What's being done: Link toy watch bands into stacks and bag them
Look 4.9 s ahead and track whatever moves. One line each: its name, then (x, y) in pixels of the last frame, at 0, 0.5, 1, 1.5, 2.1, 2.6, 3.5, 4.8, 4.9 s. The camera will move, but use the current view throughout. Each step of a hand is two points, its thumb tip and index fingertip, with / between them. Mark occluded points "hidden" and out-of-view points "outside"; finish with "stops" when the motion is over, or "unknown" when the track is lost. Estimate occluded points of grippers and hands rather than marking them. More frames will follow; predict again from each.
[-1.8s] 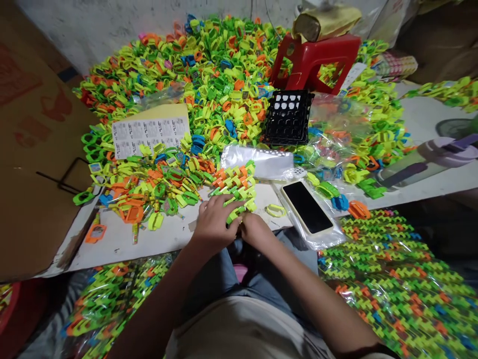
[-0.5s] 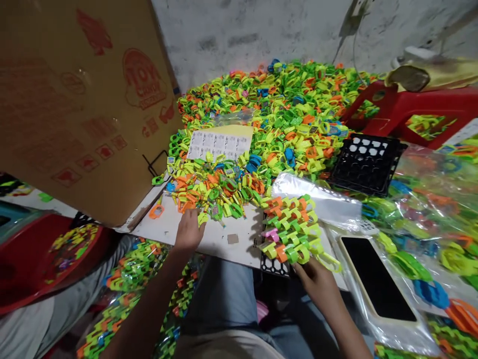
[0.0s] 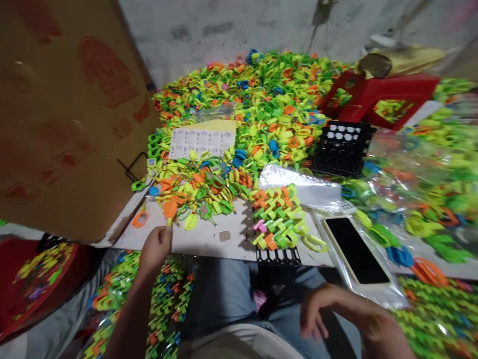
black rack of stacked toy watches: (277, 221) (277, 221) (283, 212) (285, 210) (280, 209) (280, 210) (273, 218) stops
orange toy watch: (170, 209) (301, 281) (324, 257) (312, 245) (305, 238) (311, 243) (297, 234) stops
left hand: (170, 227)/(170, 231) (265, 287)/(265, 287) (295, 243)/(302, 233) (306, 254)/(303, 229) (306, 241)/(303, 220) (308, 244)/(314, 221) (201, 197)/(203, 195) (252, 275)/(247, 257) (262, 287)/(254, 260)
right hand: (327, 299)/(305, 334) (279, 291)/(267, 276) (301, 248)/(298, 245) (300, 249)/(293, 249) (293, 249)/(286, 250) (297, 246)/(294, 249) (301, 301)/(281, 310) (263, 266)/(253, 258) (262, 268)/(251, 258)

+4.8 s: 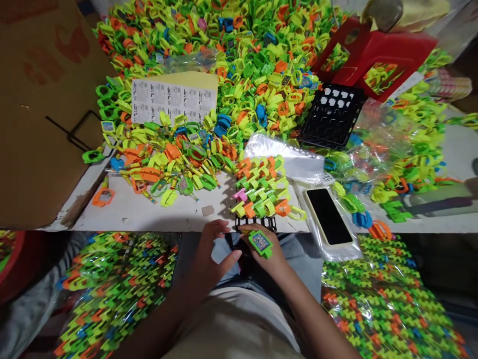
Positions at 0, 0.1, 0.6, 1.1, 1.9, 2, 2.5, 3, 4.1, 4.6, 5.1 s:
green toy watch: (260, 242) (255, 245) (258, 253) (239, 232) (237, 221) stops
orange toy watch: hidden hidden hidden hidden hidden hidden (170, 150) (172, 151) (194, 176) (195, 251) (209, 235)
left hand: (236, 250)/(231, 233) (245, 260)/(239, 236) (262, 267)/(260, 257) (243, 238)/(238, 232) (187, 194)/(187, 179) (189, 193)/(192, 181) (181, 165)/(180, 158) (177, 159)/(172, 167) (192, 206)/(186, 200) (216, 265)/(221, 262) (239, 257)/(232, 254)
right hand: (246, 239)/(237, 232) (245, 241)/(235, 233) (246, 240)/(236, 236) (241, 238)/(234, 236) (251, 260)/(247, 260) (251, 265)/(248, 268) (241, 277)/(234, 274) (235, 274)/(230, 273) (241, 269)/(228, 248) (246, 274)/(233, 254) (248, 277)/(231, 261)

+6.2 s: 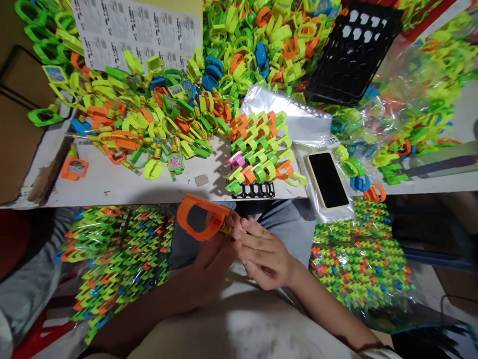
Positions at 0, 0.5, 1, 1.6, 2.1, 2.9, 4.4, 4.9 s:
orange toy watch: (202, 217) (200, 226) (198, 226) (197, 218) (196, 219) (192, 214) (185, 195) (195, 187)
right hand: (248, 258)/(229, 248) (251, 258)/(231, 249) (250, 257)/(231, 245) (252, 250)/(230, 246) (248, 250)/(230, 242) (254, 249)/(233, 246) (298, 225)/(280, 209) (291, 226)/(277, 211)

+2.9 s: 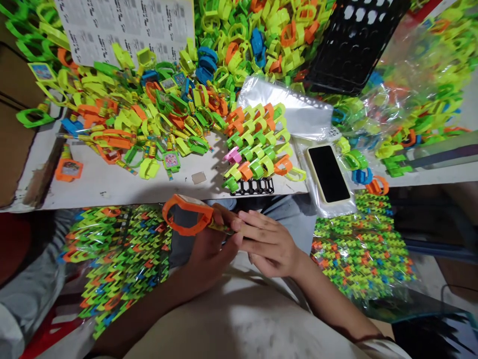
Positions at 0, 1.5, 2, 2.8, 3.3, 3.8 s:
orange toy watch: (187, 214) (177, 196) (187, 188) (205, 174) (205, 174) (203, 177)
left hand: (237, 234)/(224, 230) (234, 217)/(224, 217) unknown
right hand: (252, 248)/(230, 246) (297, 223)/(278, 207) (290, 223)/(274, 209) (286, 237)/(262, 228) (288, 239)/(263, 234) (281, 237)/(265, 234)

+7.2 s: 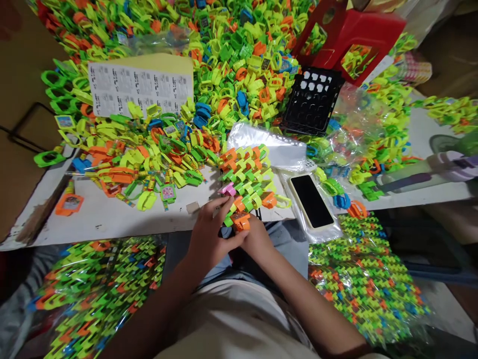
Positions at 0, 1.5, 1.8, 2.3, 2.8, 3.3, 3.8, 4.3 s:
orange toy watch: (242, 221) (234, 216) stops
yellow toy watch: (146, 199) (130, 215) (222, 260) (266, 222) (257, 219) (252, 219) (240, 219) (245, 210)
left hand: (240, 227)/(236, 198) (146, 221)/(139, 219) (224, 274)/(222, 260) (242, 219)/(243, 213) (243, 220)/(245, 218) (241, 224)/(245, 216) (247, 223)/(248, 196) (258, 215)/(249, 195)
right hand: (236, 229)/(229, 226) (239, 253)/(231, 244) (236, 256)/(228, 243) (248, 219)/(246, 216) (247, 222)/(239, 220) (245, 223)/(237, 223) (239, 223)/(234, 225) (246, 220)/(238, 221)

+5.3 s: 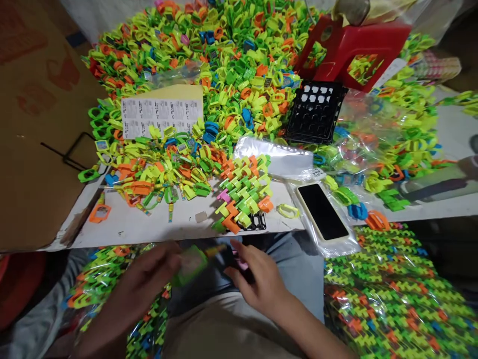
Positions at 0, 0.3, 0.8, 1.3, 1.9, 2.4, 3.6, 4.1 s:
green toy watch: (190, 264) (277, 247) (267, 231) (257, 225) (258, 217) (255, 221) stops
yellow toy watch with dark face: hidden hidden hidden hidden hidden hidden (176, 226) (249, 273)
left hand: (182, 254)/(173, 271) (243, 255)/(241, 255) (256, 237)/(254, 222) (261, 227)/(258, 201) (261, 219)/(256, 201) (213, 213)/(206, 201) (180, 215)/(179, 215) (255, 253)/(269, 248)
right hand: (234, 268)/(228, 246) (253, 240)/(249, 234) (259, 233)/(250, 230) (254, 234)/(250, 239) (255, 227)/(250, 232) (253, 231)/(251, 229) (234, 263)/(228, 247) (271, 303)/(248, 317)

